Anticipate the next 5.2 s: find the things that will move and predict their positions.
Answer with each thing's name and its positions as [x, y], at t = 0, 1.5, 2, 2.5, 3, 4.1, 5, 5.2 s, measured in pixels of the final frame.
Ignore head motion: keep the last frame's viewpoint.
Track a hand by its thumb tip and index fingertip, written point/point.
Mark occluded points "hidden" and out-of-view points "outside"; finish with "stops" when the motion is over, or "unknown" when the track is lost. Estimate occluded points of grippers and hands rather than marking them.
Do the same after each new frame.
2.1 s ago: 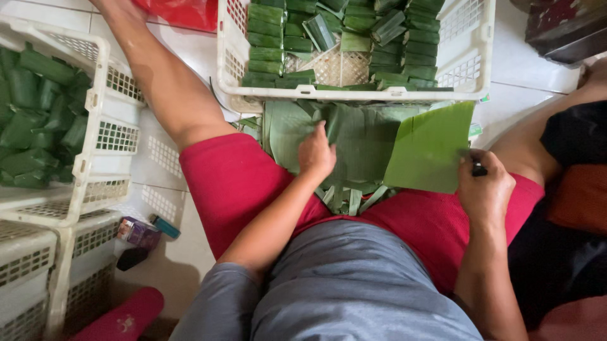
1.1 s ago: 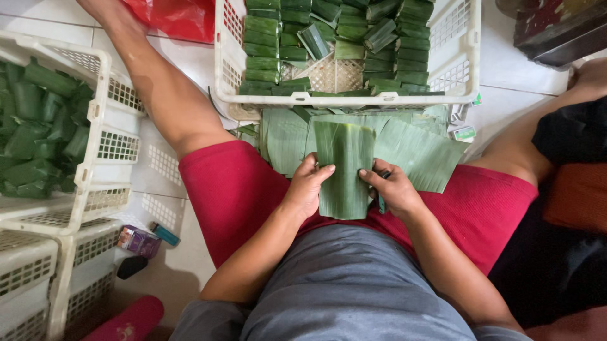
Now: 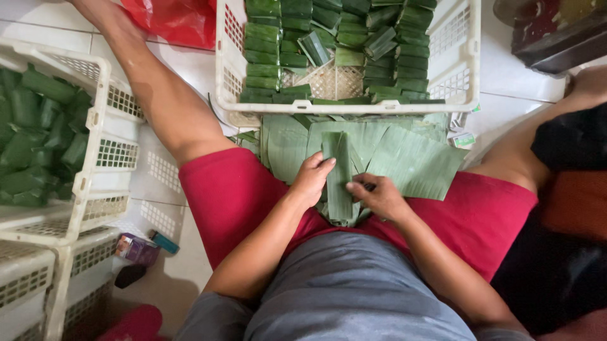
green banana leaf piece: [339, 177] [335, 182] [334, 188] [344, 167] [333, 170] [360, 161] hidden hidden
small folded banana leaf packet: hidden [342, 146] [335, 165] [344, 169] [333, 172] [360, 162] hidden hidden
dark green banana leaf wrapper: [286, 147] [286, 147] [286, 147] [286, 147] [286, 147] [283, 136] [348, 184] [339, 187]
small black and teal stapler: [366, 188] [370, 136] [368, 178] [370, 174] hidden [381, 163] [370, 179] [365, 181]
left hand: [336, 158]/[340, 155] [327, 150]/[335, 152] [329, 155]/[331, 154] [339, 164]/[347, 163] [329, 162]/[332, 160] [314, 149]/[307, 144] [343, 185]/[341, 167] [342, 188]/[341, 172]
right hand: [351, 185]/[353, 185] [358, 157]/[354, 135] [356, 173]/[351, 158] [350, 170]/[359, 163] [340, 188]/[337, 173] [362, 159]/[367, 151] [348, 183]/[349, 173] [348, 181]/[345, 176]

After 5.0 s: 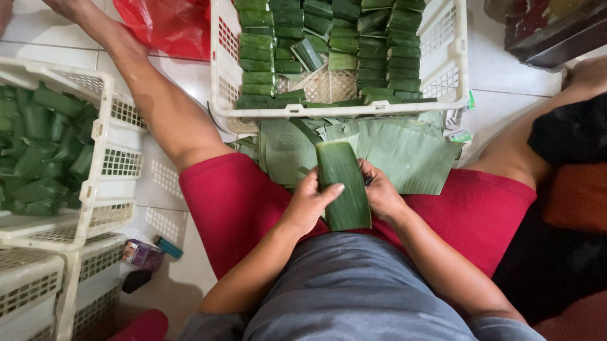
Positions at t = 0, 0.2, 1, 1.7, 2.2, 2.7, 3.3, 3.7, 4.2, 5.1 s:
dark green banana leaf wrapper: [343, 185] [336, 188] [328, 176] [336, 205] [334, 218] [338, 216] [338, 211] [322, 223] [315, 232] [328, 183]
small black and teal stapler: [367, 179] [363, 182] [351, 190] hidden hidden hidden hidden [360, 219] [350, 213] [381, 183]
left hand: [340, 186]/[338, 169] [340, 189]/[339, 174] [336, 184]/[323, 153] [335, 185]/[333, 174] [326, 186]/[327, 181] [339, 194]/[328, 177] [330, 171]/[341, 182] [332, 184]/[334, 190] [337, 199]/[333, 198] [296, 161]/[328, 159]
right hand: [346, 184]/[346, 174] [346, 182]/[343, 177] [334, 196]/[341, 172] [338, 178]/[338, 171] [346, 184]/[343, 180] [348, 190]/[347, 187] [355, 175]/[353, 178] [350, 207]/[347, 191] [336, 227]/[344, 195] [361, 185]/[363, 163]

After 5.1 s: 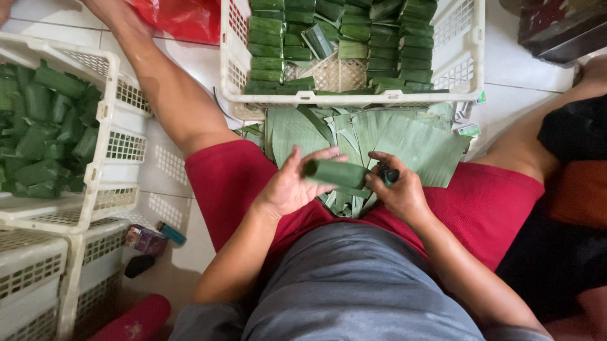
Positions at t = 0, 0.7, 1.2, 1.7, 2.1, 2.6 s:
dark green banana leaf wrapper: [337, 173] [347, 209] [344, 222] [346, 218] [341, 204] [331, 205]
small black and teal stapler: [388, 175] [381, 197] [364, 203] [375, 201] [377, 194] [356, 201]
left hand: [304, 150]/[336, 149] [345, 186]/[347, 178] [338, 195]/[339, 190] [348, 200]/[341, 195] [333, 176]/[343, 183] [338, 180]/[336, 183]
right hand: [368, 177]/[370, 155] [360, 187]/[361, 181] [346, 205]/[349, 191] [357, 199]/[359, 191] [358, 185]/[357, 182] [344, 215]/[351, 176]

